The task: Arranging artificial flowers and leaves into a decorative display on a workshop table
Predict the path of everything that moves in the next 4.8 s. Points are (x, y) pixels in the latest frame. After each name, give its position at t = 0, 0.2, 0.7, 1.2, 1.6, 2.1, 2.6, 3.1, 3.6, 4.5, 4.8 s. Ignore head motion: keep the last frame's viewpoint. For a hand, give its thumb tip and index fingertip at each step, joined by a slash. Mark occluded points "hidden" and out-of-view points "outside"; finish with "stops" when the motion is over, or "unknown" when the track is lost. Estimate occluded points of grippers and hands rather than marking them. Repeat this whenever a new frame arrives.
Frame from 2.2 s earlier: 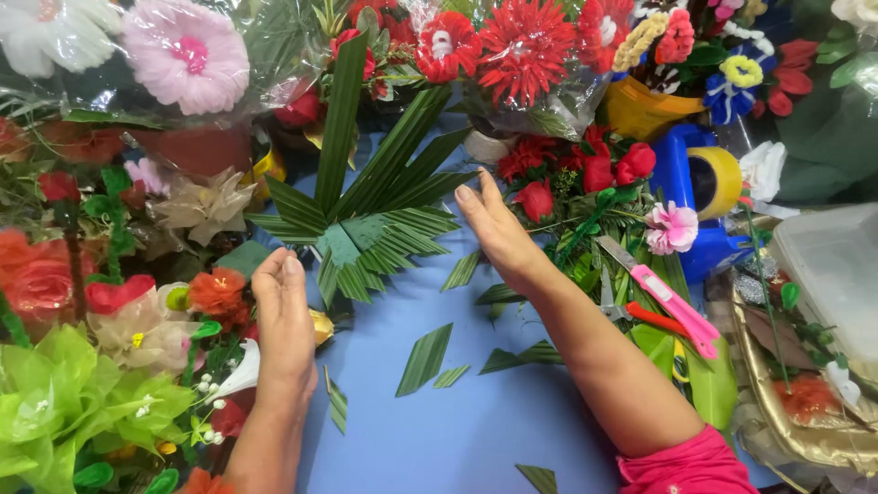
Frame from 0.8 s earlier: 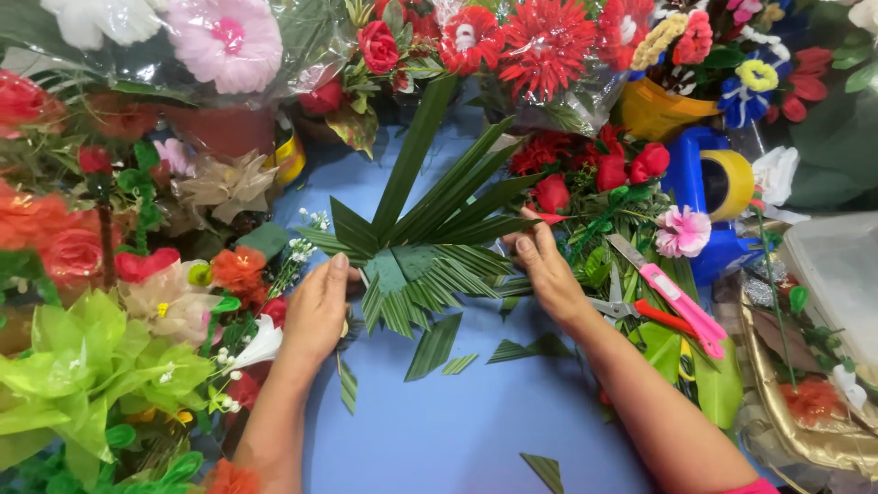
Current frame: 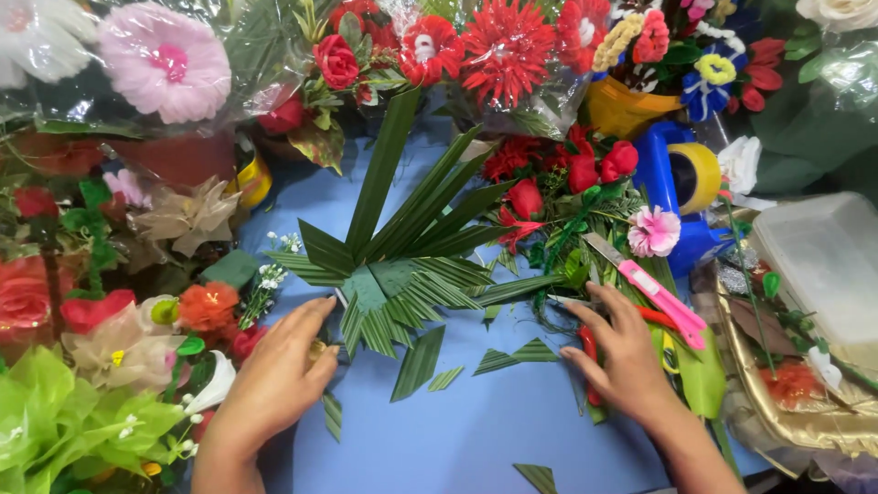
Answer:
large cut palm leaf piece: (418, 364) (418, 364) (418, 364) (418, 364) (414, 378) (439, 371) (395, 312) (353, 297) (312, 283) stops
left hand: (333, 350)/(331, 299) (318, 342)/(326, 302) (320, 311)/(319, 293) (352, 304)/(346, 294) (355, 294)/(349, 296) (342, 291)/(337, 292) (380, 315)/(375, 333) (331, 303)/(335, 320) (289, 294)/(285, 302) (295, 300)/(274, 278) (298, 301)/(278, 279)
right hand: (563, 348)/(570, 303) (573, 328)/(569, 295) (524, 334)/(515, 313) (439, 361)/(429, 331) (439, 361)/(433, 345) (466, 366)/(464, 359) (435, 323)/(431, 312) (414, 286)/(404, 275) (435, 280)/(423, 274) stops

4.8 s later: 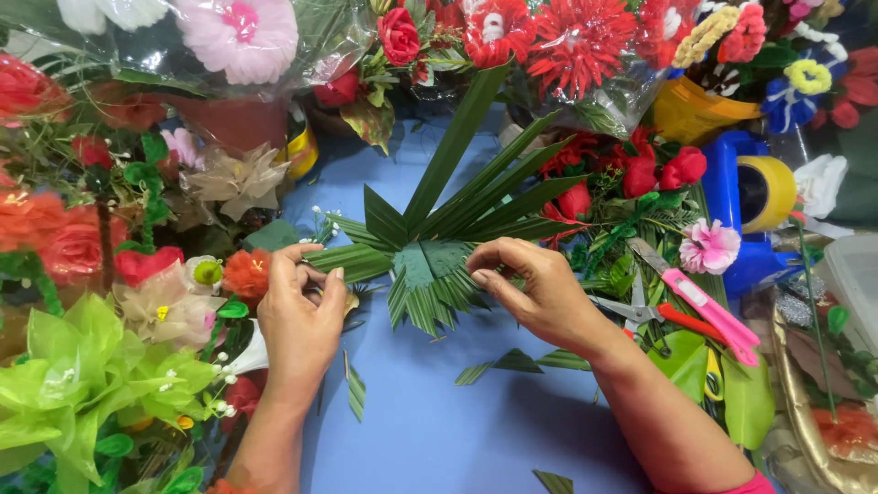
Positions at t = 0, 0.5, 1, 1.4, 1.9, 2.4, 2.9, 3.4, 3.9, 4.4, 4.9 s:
left hand: (334, 276)/(317, 252) (340, 280)/(325, 257) (343, 270)/(345, 258) (346, 273)/(348, 262) (352, 275)/(348, 267) (353, 278)/(353, 272) (359, 281)/(367, 266) (364, 280)/(378, 271) (367, 282)/(379, 275) (372, 282)/(385, 276) (365, 281)/(378, 275)
right hand: (476, 272)/(467, 265) (464, 277)/(459, 266) (433, 309)/(440, 277) stops

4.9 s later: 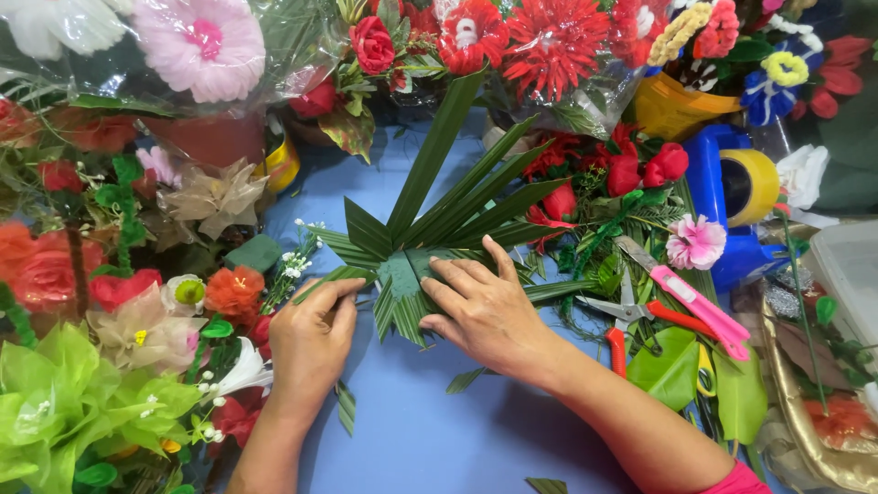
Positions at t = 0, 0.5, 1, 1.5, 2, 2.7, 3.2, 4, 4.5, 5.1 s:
left hand: (349, 294)/(362, 287) (345, 296)/(361, 288) (352, 295)/(367, 288) (361, 293)/(370, 283) (363, 292)/(375, 281) (359, 298)/(372, 281) (357, 295)/(367, 278) (353, 297)/(370, 279) (356, 295)/(371, 277) (366, 290)/(376, 274)

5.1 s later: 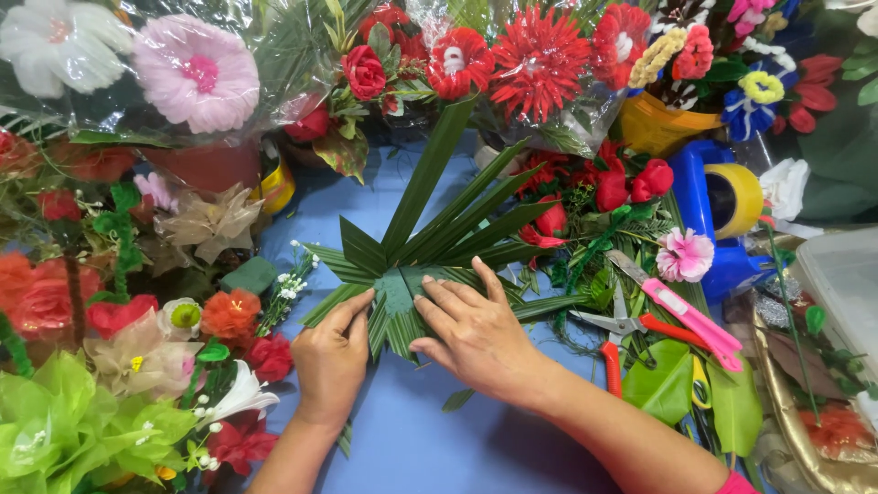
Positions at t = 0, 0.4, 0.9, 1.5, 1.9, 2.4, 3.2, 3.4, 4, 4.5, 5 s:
left hand: (361, 309)/(371, 293) (367, 306)/(355, 267) (334, 299)/(319, 283) (349, 306)/(360, 289) (354, 305)/(361, 289) (357, 302)/(365, 289) (361, 307)/(372, 292) (363, 310)/(373, 292) (363, 311)/(376, 292) (360, 314)/(381, 290) (345, 301)/(308, 257)

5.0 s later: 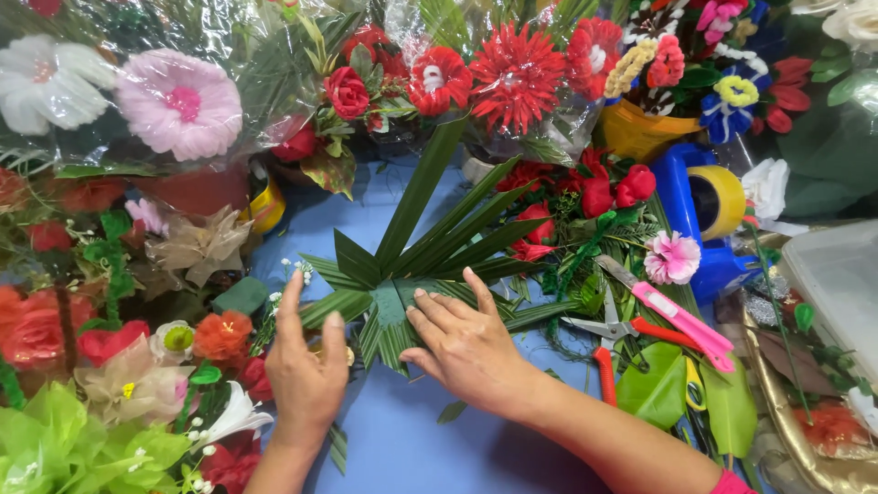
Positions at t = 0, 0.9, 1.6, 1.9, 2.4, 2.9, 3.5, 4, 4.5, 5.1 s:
left hand: (334, 318)/(296, 276) (337, 319)/(331, 307) (354, 321)/(359, 310) (351, 321)/(356, 305) (352, 324)/(366, 304) (356, 323)/(371, 300) (356, 322)/(374, 299) (354, 317)/(370, 295) (362, 316)/(373, 295) (344, 312)/(349, 295)

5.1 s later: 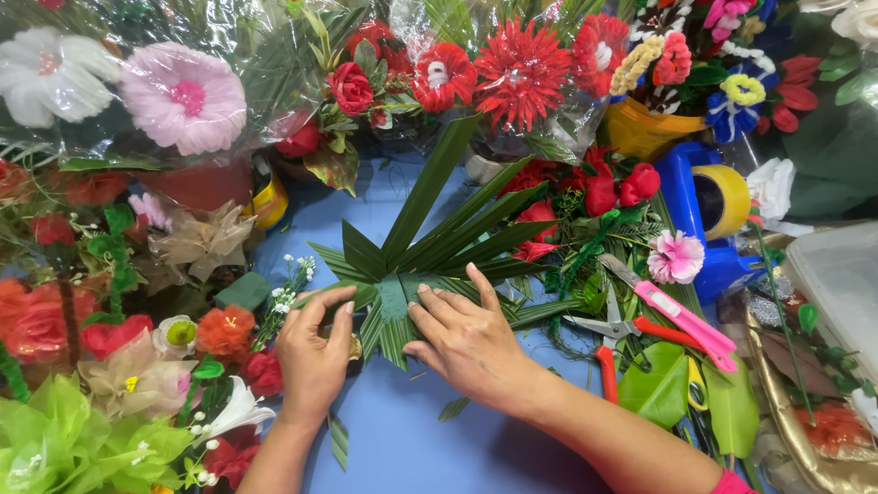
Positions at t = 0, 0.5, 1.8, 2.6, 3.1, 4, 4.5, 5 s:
left hand: (346, 308)/(351, 292) (351, 307)/(334, 267) (341, 310)/(333, 288) (324, 306)/(320, 289) (331, 312)/(325, 297) (306, 307)/(288, 286) (335, 351)/(289, 309) (357, 395)/(342, 377)
right hand: (405, 345)/(413, 307) (406, 346)/(412, 308) (406, 344)/(414, 308) (406, 344)/(414, 308) (406, 345)/(413, 309) (406, 348)/(414, 311) (414, 352)/(419, 314) (531, 320)/(524, 274)

